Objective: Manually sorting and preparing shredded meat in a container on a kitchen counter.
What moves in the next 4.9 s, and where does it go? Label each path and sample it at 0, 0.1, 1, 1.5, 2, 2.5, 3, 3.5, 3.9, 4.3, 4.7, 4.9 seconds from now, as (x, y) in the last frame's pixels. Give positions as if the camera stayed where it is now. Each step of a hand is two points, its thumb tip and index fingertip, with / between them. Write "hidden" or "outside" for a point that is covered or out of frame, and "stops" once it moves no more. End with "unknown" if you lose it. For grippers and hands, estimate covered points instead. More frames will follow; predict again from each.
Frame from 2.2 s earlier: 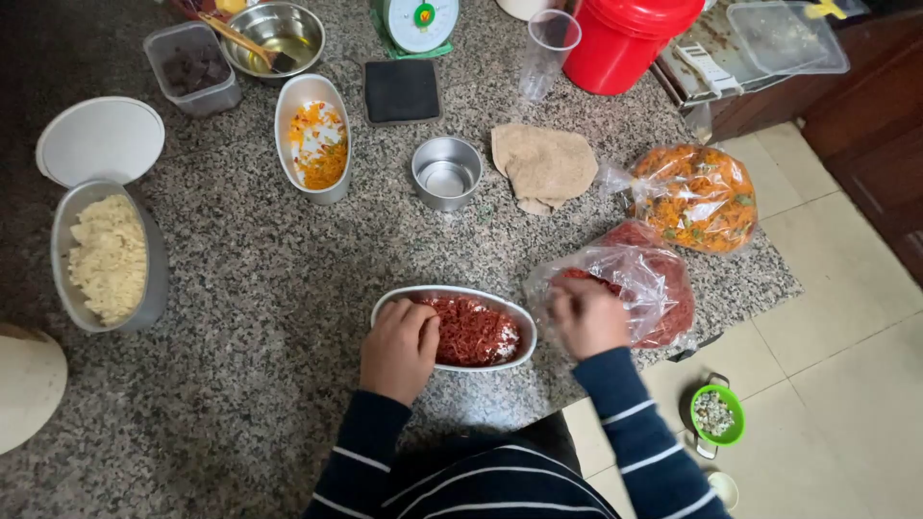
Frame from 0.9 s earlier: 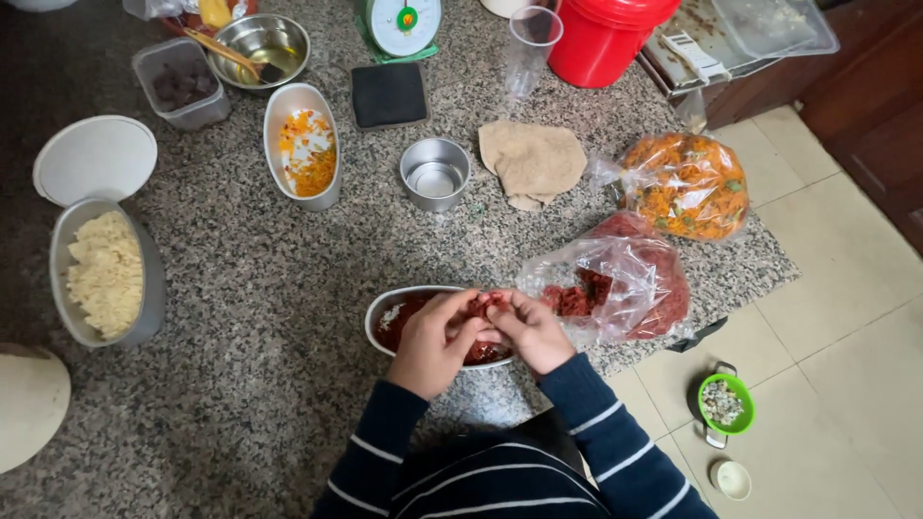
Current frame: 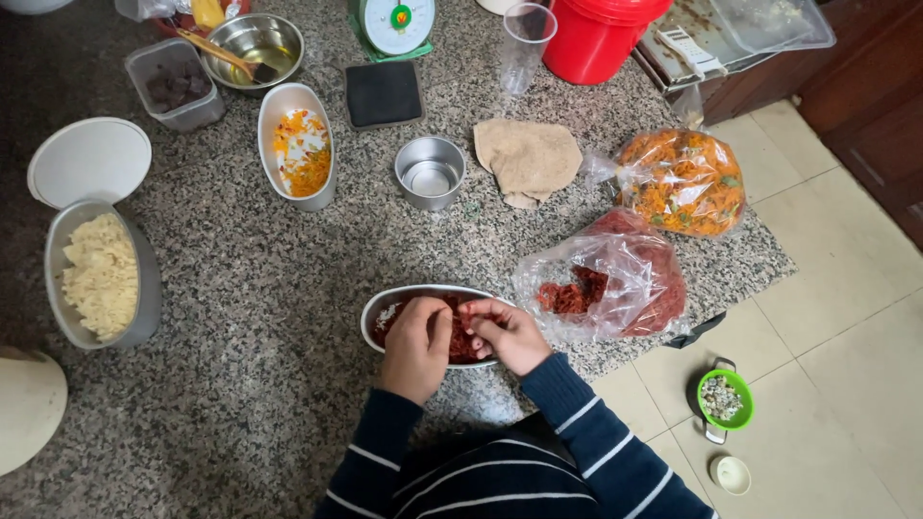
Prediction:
left hand: (442, 308)/(446, 312) (450, 310)/(453, 313) (423, 309)/(429, 313) (457, 325)/(450, 320) (437, 314)/(444, 313) (427, 312)/(426, 321) (444, 316)/(441, 311) (455, 322)/(456, 315) (420, 306)/(419, 313) (449, 323)/(449, 318) (445, 323)/(445, 329) (444, 323)/(441, 331)

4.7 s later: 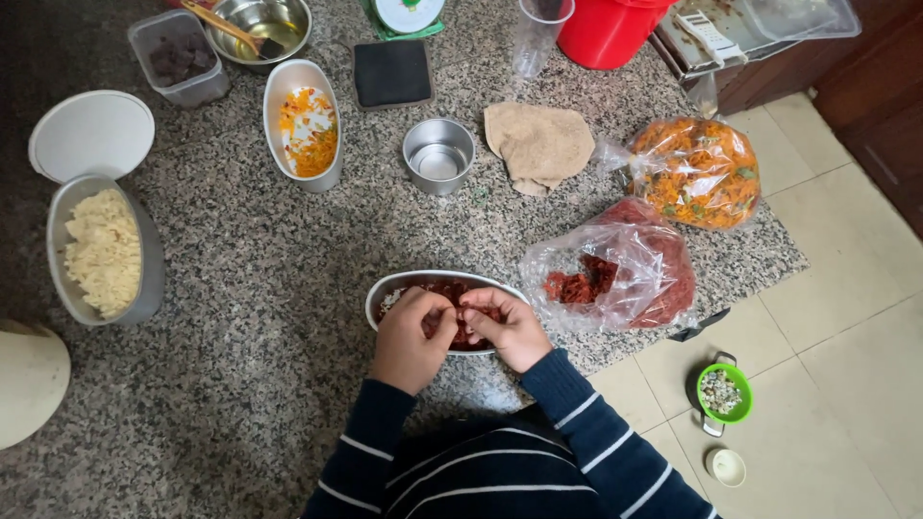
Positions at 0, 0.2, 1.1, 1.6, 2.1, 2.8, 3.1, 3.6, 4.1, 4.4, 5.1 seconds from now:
left hand: (450, 310)/(449, 316) (448, 310)/(446, 318) (457, 309)/(453, 305) (453, 316)/(449, 314) (432, 307)/(431, 310) (458, 314)/(457, 322) (419, 301)/(418, 315) (425, 308)/(419, 309) (414, 297)/(407, 302) (459, 308)/(459, 300) (463, 305)/(465, 294)
right hand: (464, 313)/(461, 299) (463, 310)/(463, 308) (463, 310)/(462, 311) (464, 319)/(461, 327) (473, 318)/(477, 324) (463, 320)/(463, 318) (485, 308)/(484, 313) (480, 313)/(484, 317) (488, 310)/(495, 312) (477, 319)/(491, 314) (475, 304)/(463, 289)

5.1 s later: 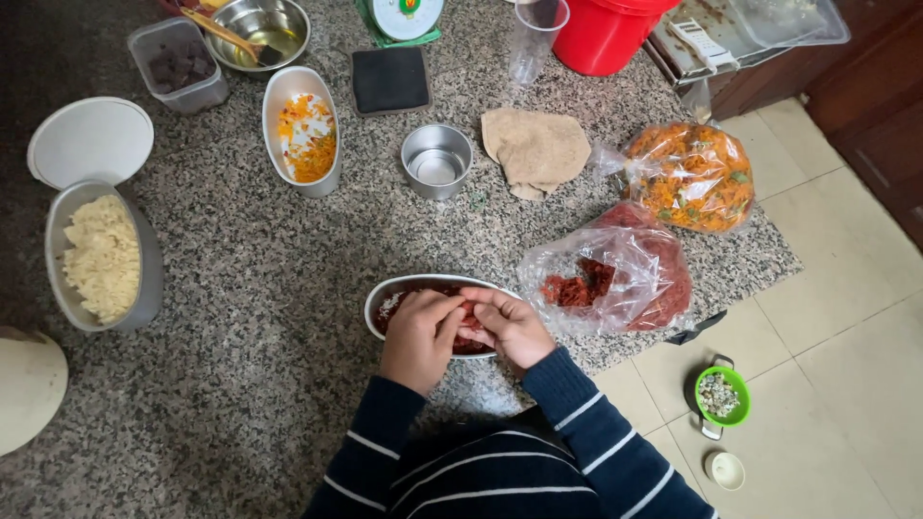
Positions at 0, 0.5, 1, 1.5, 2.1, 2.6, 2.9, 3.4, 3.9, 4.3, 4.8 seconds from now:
left hand: (462, 308)/(464, 298) (449, 305)/(456, 301) (462, 315)/(460, 307) (452, 306)/(456, 301) (460, 313)/(457, 307) (431, 299)/(435, 308) (441, 315)/(435, 318) (473, 321)/(466, 303) (444, 315)/(453, 301) (458, 315)/(460, 313) (456, 309)/(453, 305)
right hand: (474, 307)/(462, 292) (482, 300)/(467, 298) (474, 299)/(480, 295) (470, 303)/(466, 295) (466, 307)/(466, 303) (481, 310)/(473, 315) (469, 322)/(476, 320) (494, 293)/(474, 288) (499, 288)/(478, 280) (494, 286)/(471, 278) (475, 304)/(466, 293)

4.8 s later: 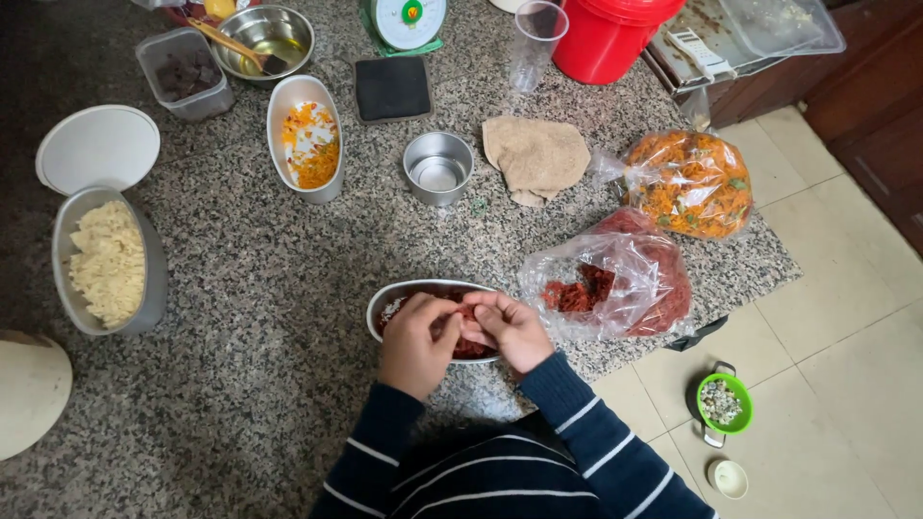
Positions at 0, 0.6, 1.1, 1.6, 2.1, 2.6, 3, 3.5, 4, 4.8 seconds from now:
left hand: (457, 314)/(454, 310) (457, 313)/(456, 316) (454, 312)/(456, 318) (455, 315)/(454, 322) (446, 309)/(441, 313) (449, 314)/(449, 317) (441, 309)/(440, 309) (456, 312)/(456, 308) (450, 320)/(447, 320) (438, 320)/(442, 319)
right hand: (476, 309)/(467, 298) (465, 318)/(464, 314) (461, 320)/(463, 321) (479, 305)/(470, 309) (467, 311)/(475, 320) (455, 317)/(453, 314) (458, 319)/(461, 337) (467, 319)/(461, 328) (469, 327)/(467, 342) (484, 330)/(488, 329)

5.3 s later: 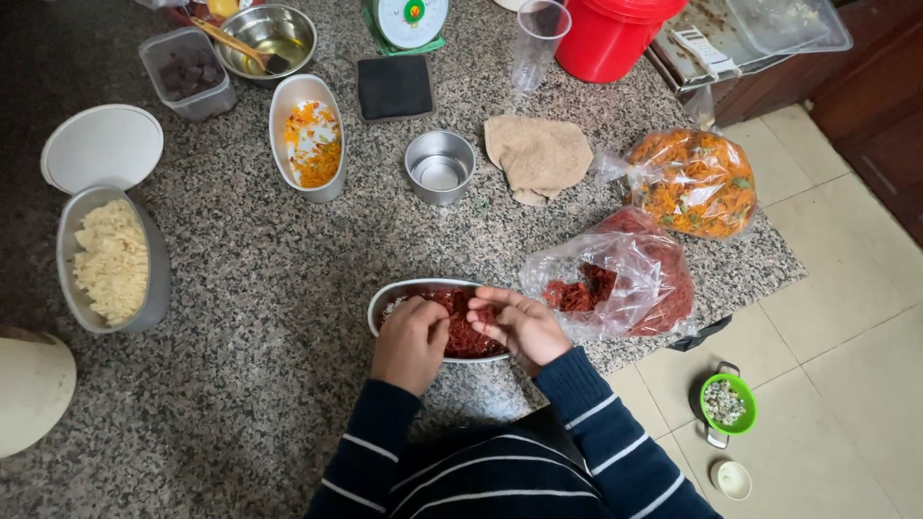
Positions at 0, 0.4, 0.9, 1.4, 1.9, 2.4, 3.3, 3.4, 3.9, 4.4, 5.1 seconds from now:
clump of red shredded meat: (483, 314) (472, 317) (461, 320) (464, 318) (465, 321) (468, 319) (471, 319) (477, 320) (477, 316) (464, 321) (462, 318)
left hand: (445, 322)/(445, 319) (464, 312)/(465, 310) (442, 298)/(443, 303) (455, 311)/(458, 301) (458, 314)/(460, 312) (458, 310)/(452, 313) (450, 319)/(448, 321) (450, 319)/(448, 321) (468, 318)/(463, 314) (452, 313)/(458, 317) (438, 299)/(444, 301)
right hand: (498, 318)/(477, 289) (474, 320)/(464, 292) (475, 313)/(461, 308) (471, 310)/(466, 318) (467, 322)/(464, 328) (486, 309)/(478, 327) (490, 300)/(472, 308) (491, 303)/(468, 296) (472, 328)/(468, 289) (483, 325)/(463, 309) (481, 304)/(464, 309)

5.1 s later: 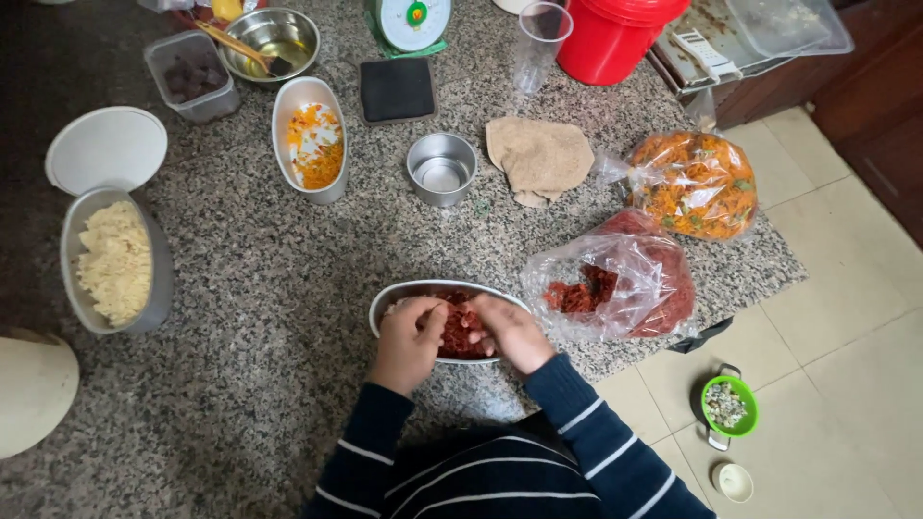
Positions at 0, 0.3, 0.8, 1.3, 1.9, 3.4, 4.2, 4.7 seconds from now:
left hand: (439, 301)/(445, 303) (438, 304)/(441, 308) (439, 304)/(445, 313) (452, 314)/(454, 312) (460, 325)/(455, 322) (444, 329)/(440, 321) stops
right hand: (482, 306)/(465, 310) (469, 316)/(467, 314) (463, 320)/(460, 321) (475, 319)/(472, 315) (465, 319)/(460, 325) (478, 322)/(472, 328) (468, 331)/(466, 345) (466, 332)/(476, 317)

